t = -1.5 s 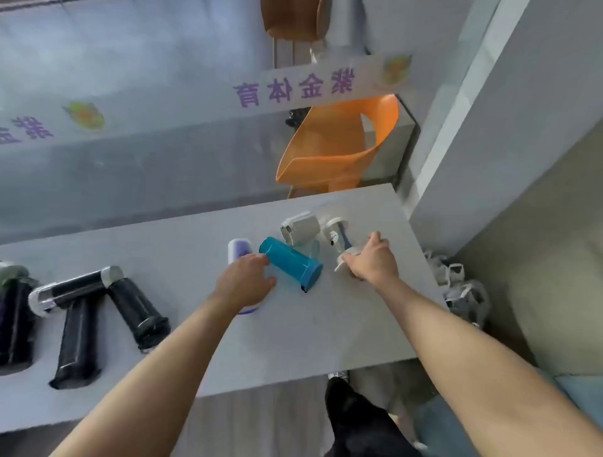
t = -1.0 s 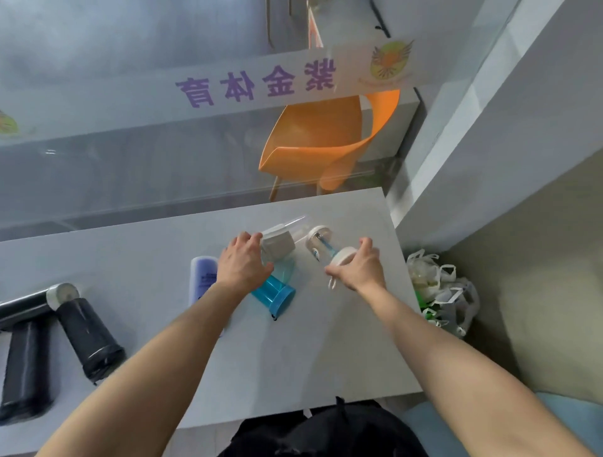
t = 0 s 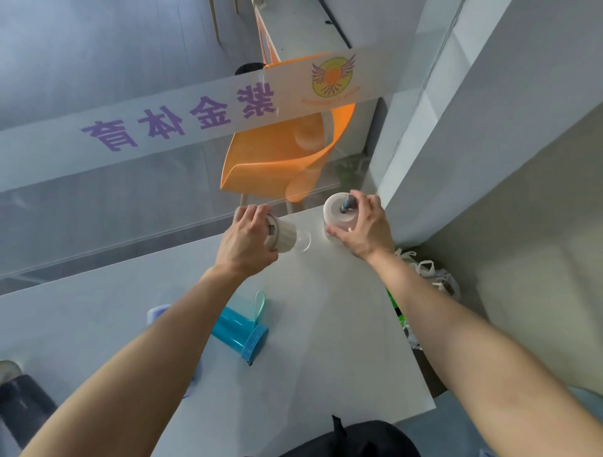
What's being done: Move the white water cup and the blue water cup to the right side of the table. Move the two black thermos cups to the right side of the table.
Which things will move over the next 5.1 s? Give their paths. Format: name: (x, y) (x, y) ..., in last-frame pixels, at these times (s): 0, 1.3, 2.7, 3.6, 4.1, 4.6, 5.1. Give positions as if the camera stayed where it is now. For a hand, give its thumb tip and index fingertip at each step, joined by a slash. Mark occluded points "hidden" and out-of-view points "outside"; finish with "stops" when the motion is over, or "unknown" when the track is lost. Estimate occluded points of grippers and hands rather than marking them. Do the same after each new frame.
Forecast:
clear bottle with grey lid: (285, 236) (289, 220) (292, 214) stops
teal water bottle: (236, 332) (236, 332) (228, 322) (293, 279) (325, 285) (325, 285) (331, 288)
white bottle with blue trim: (168, 335) (168, 335) (175, 350) (211, 306) (265, 291) (265, 288) (271, 288)
left hand: (277, 253)/(266, 209) (298, 239)/(283, 195) (185, 337)/(140, 312) (198, 328)/(176, 287) (269, 319)/(263, 266) (278, 329)/(259, 254) (87, 391)/(75, 364)
right hand: (327, 230)/(353, 195) (328, 223)/(342, 188) (236, 365)/(251, 328) (267, 296)/(297, 270) (308, 304)/(335, 274) (301, 298)/(346, 257) (128, 362)/(136, 369)

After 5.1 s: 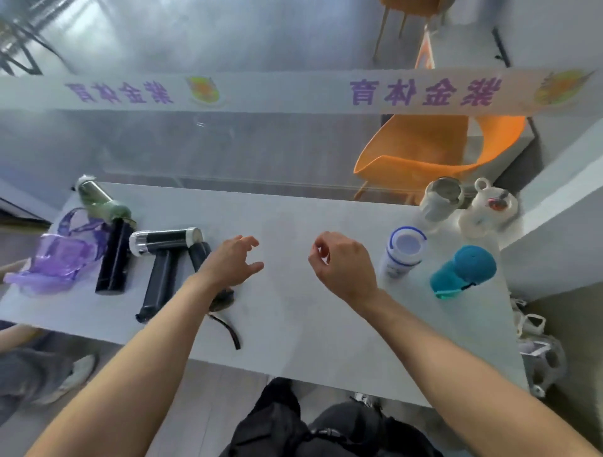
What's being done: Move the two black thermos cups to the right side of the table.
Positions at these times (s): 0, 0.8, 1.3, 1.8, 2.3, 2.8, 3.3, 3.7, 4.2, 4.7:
dark bottle with wrist strap: (209, 273) (221, 278) (318, 283) (364, 288) (363, 285) (375, 292) stops
dark bottle with black lid: (159, 285) (172, 284) (251, 265) (312, 262) (316, 264) (312, 260) stops
black thermos with silver band: (166, 240) (166, 240) (166, 240) (166, 240) (166, 240) (166, 240) (167, 293) (174, 272) (208, 256) (259, 259)
slim glossy black thermos: (115, 256) (115, 256) (115, 256) (115, 256) (115, 256) (115, 256) (117, 254) (130, 254) (139, 253) (164, 239)
left hand: (264, 263)/(257, 245) (171, 315)/(161, 292) (235, 279)/(242, 242) (310, 267)/(320, 243) (316, 276)/(334, 238) (213, 251)/(212, 229) (121, 266)/(108, 247) (128, 276)/(117, 256) (135, 282)/(125, 256) (149, 259)/(136, 239)
right hand: (318, 247)/(321, 254) (209, 307)/(233, 292) (293, 293)/(337, 277) (342, 289)/(374, 274) (338, 286)/(379, 263) (223, 252)/(234, 245) (162, 307)/(173, 275) (160, 287)/(184, 267) (190, 276)/(215, 263) (237, 271)/(264, 268)

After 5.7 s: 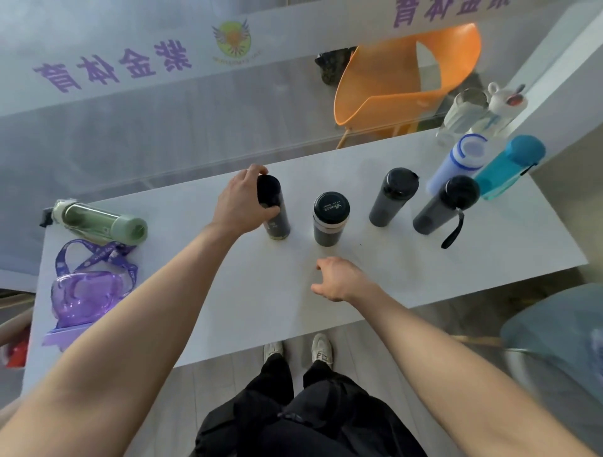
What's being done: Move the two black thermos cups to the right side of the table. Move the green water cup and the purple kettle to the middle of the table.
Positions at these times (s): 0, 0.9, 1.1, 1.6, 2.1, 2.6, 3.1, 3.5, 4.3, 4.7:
green water bottle: (100, 222) (100, 222) (92, 220) (141, 236) (147, 236) (147, 205) (155, 221) stops
purple kettle with strap: (85, 305) (85, 305) (86, 307) (101, 298) (110, 296) (107, 299) (105, 297) (97, 298) (106, 275) (109, 266)
left hand: (276, 211)/(265, 175) (82, 269)/(63, 273) (85, 281)/(75, 284) (106, 289)/(102, 264) (117, 293)/(112, 263) (116, 292)/(115, 259) (110, 288)/(89, 264) (43, 322)/(43, 319) (106, 275)/(82, 251) (116, 262)/(98, 234)
right hand: (315, 284)/(322, 268) (125, 245)/(147, 221) (112, 247)/(141, 213) (165, 264)/(191, 239) (134, 252)/(158, 221) (156, 221)/(184, 199) (193, 257)/(221, 237) (68, 357)/(88, 323) (133, 270)/(143, 275) (165, 307)/(183, 306)

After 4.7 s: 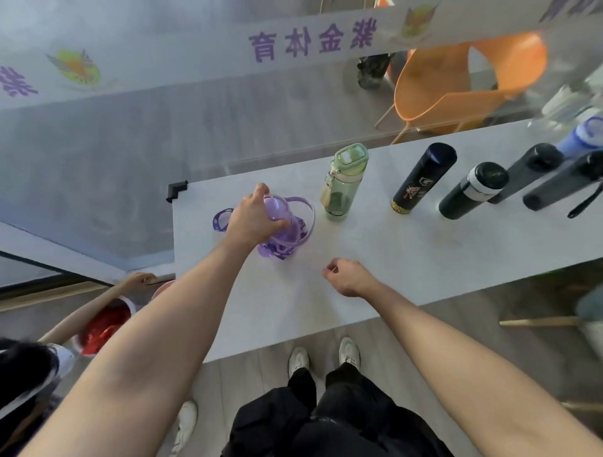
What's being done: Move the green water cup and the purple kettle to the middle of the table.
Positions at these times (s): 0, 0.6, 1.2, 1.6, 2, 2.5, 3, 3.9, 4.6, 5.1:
purple kettle with strap: (282, 227) (270, 215) (262, 233) (242, 239) (245, 221) (277, 209) (293, 200) (282, 230) (281, 237) (287, 237)
left hand: (288, 224)/(267, 198) (275, 213)/(258, 184) (263, 238)/(250, 204) (242, 239)/(219, 208) (251, 229)/(219, 190) (270, 251)/(221, 200) (232, 247)/(224, 254) (204, 214)/(213, 217) (234, 205)/(236, 212) (248, 196)/(249, 193)
right hand: (323, 270)/(329, 272) (332, 277)/(337, 269) (308, 261)/(299, 252) (284, 207)/(281, 220) (254, 185)/(265, 197) (276, 178)/(277, 169) (289, 163)/(281, 153) (284, 209)/(268, 202) (273, 210)/(265, 205) (314, 219)/(312, 202)

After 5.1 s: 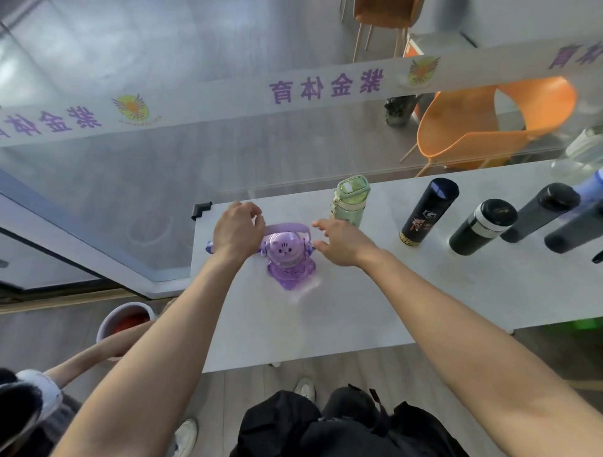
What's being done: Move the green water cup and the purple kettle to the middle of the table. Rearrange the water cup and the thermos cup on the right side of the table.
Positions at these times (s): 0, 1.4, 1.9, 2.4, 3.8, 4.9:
teal water bottle: hidden outside outside (602, 180) (549, 155) (547, 152)
white bottle with blue trim: (590, 189) (590, 189) (602, 187) (559, 173) (524, 145) (525, 150)
left hand: (256, 217)/(258, 215) outside outside (580, 179)/(556, 150) (557, 156)/(551, 132) (529, 163)/(513, 139)
right hand: (315, 242)/(315, 227) outside outside outside/(597, 161) (590, 156)/(576, 130) (554, 154)/(546, 136)

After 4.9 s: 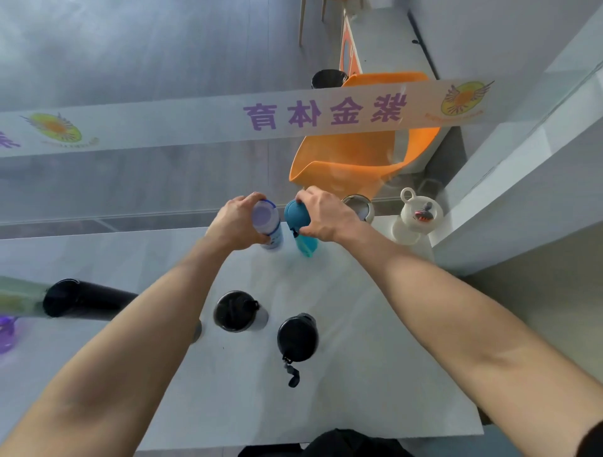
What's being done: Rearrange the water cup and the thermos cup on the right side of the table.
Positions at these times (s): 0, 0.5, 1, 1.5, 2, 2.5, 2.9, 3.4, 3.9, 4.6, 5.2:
teal water bottle: (301, 226) (288, 224) stops
white bottle with blue trim: (268, 223) (246, 223) (241, 223) (241, 223) (241, 223) (241, 223) (241, 223) (241, 223) (224, 226) (199, 225) (199, 225)
dark bottle with wrist strap: (298, 337) (298, 337) (298, 337) (291, 335) (244, 308) (172, 242) (162, 235) (163, 232) (175, 231) (168, 231) (155, 232)
dark bottle with black lid: (237, 312) (237, 312) (237, 312) (245, 312) (198, 285) (145, 241) (129, 237) (124, 238) (111, 235) stops
left hand: (271, 242)/(265, 205) (247, 241)/(245, 203) (225, 238)/(217, 197) (243, 337)/(256, 288) (198, 298)/(194, 262) (154, 247)/(147, 219) (136, 241)/(130, 215) (140, 251)/(139, 205) (184, 241)/(193, 203) (175, 248)/(183, 190) (122, 242)/(131, 212)
right hand: (299, 234)/(301, 206) (286, 233)/(294, 205) (295, 226)/(302, 207) (258, 362)/(294, 300) (240, 325)/(250, 277) (171, 249)/(185, 219) (162, 245)/(177, 213) (178, 197)/(193, 184) (222, 235)/(229, 201) (193, 221)/(215, 184) (165, 239)/(167, 205)

